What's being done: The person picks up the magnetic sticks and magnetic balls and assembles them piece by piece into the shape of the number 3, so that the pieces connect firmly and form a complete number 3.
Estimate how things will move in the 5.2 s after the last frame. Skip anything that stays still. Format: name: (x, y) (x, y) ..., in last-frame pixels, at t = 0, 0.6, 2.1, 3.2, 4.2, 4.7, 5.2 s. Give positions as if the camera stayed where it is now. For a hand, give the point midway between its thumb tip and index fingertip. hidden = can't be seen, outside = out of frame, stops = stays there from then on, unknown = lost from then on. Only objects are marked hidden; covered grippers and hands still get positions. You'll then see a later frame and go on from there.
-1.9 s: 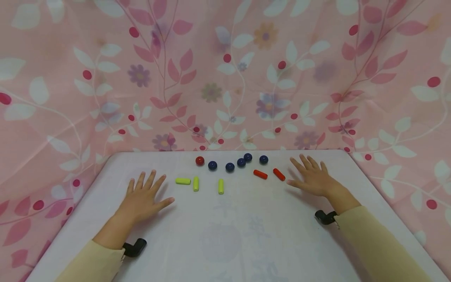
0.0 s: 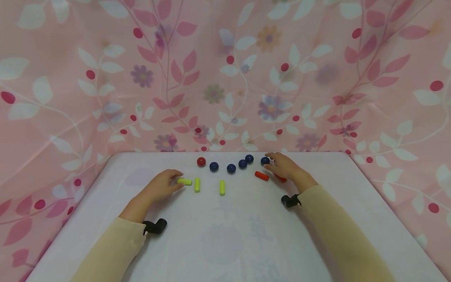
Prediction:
yellow-green magnetic stick: (185, 182) (185, 182) (194, 194) (214, 205) (230, 212) (234, 215) (236, 216)
dark blue magnetic ball: (265, 161) (265, 161) (265, 180) (257, 203) (249, 213) stops
left hand: (181, 181) (182, 183) (190, 193) (208, 206) (226, 213) (229, 215) (231, 217)
right hand: (264, 161) (263, 161) (263, 182) (255, 205) (249, 214) stops

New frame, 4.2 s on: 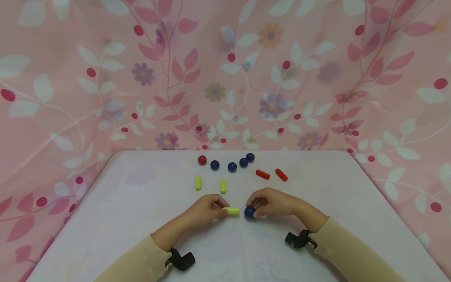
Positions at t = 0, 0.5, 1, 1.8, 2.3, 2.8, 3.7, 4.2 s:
left hand: (227, 212) (230, 214) (232, 216) (232, 215) (232, 215) (229, 211) (207, 167) (202, 159)

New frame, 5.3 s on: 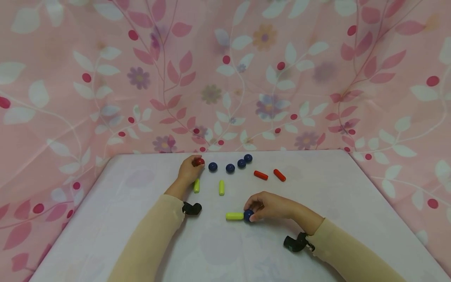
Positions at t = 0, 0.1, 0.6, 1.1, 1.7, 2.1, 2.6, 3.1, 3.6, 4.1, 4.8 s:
red magnetic ball: (200, 162) (200, 162) (199, 165) (199, 168) (203, 179) (205, 189) (209, 202) (213, 211) (217, 214) stops
left hand: (200, 161) (200, 161) (199, 163) (199, 168) (202, 178) (205, 189) (209, 203) (214, 212) (218, 216) stops

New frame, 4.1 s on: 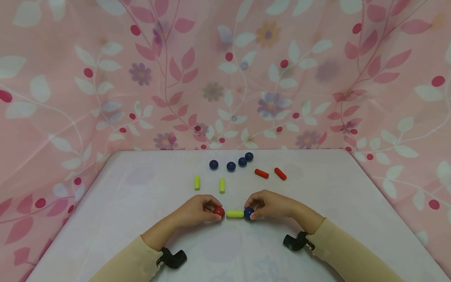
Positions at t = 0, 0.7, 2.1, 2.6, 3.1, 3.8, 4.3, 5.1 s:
right hand: (247, 215) (247, 215) (249, 212) (264, 191) (278, 174) stops

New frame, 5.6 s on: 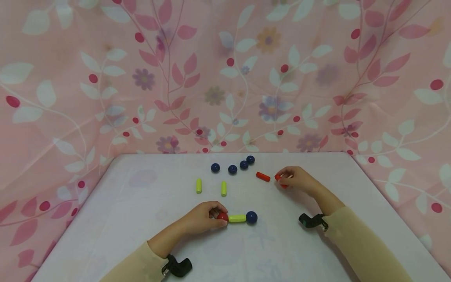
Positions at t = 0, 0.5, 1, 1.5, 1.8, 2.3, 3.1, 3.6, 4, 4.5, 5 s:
red magnetic stick: (280, 180) (273, 188) (265, 196) (258, 197) (253, 198) (250, 200) stops
left hand: (225, 220) (225, 218) (226, 219) (226, 219) (226, 219) (226, 218) (226, 218) (226, 216) (226, 216) (228, 216) (235, 216)
right hand: (276, 179) (269, 187) (262, 194) (254, 195) (250, 196) (247, 199) (248, 200) (250, 198) (254, 195) (258, 180) (257, 169)

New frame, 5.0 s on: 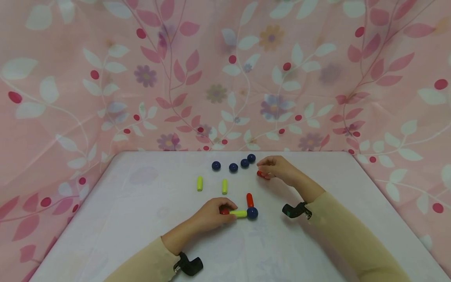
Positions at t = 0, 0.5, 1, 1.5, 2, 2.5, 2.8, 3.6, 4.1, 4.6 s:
dark blue magnetic ball: (252, 158) (252, 158) (252, 158) (251, 159) (251, 159) (253, 158) (255, 157) (250, 174) (249, 183) (249, 188)
right hand: (258, 168) (256, 161) (253, 156) (251, 154) (249, 156) (251, 156) (253, 156) (249, 173) (247, 182) (247, 186)

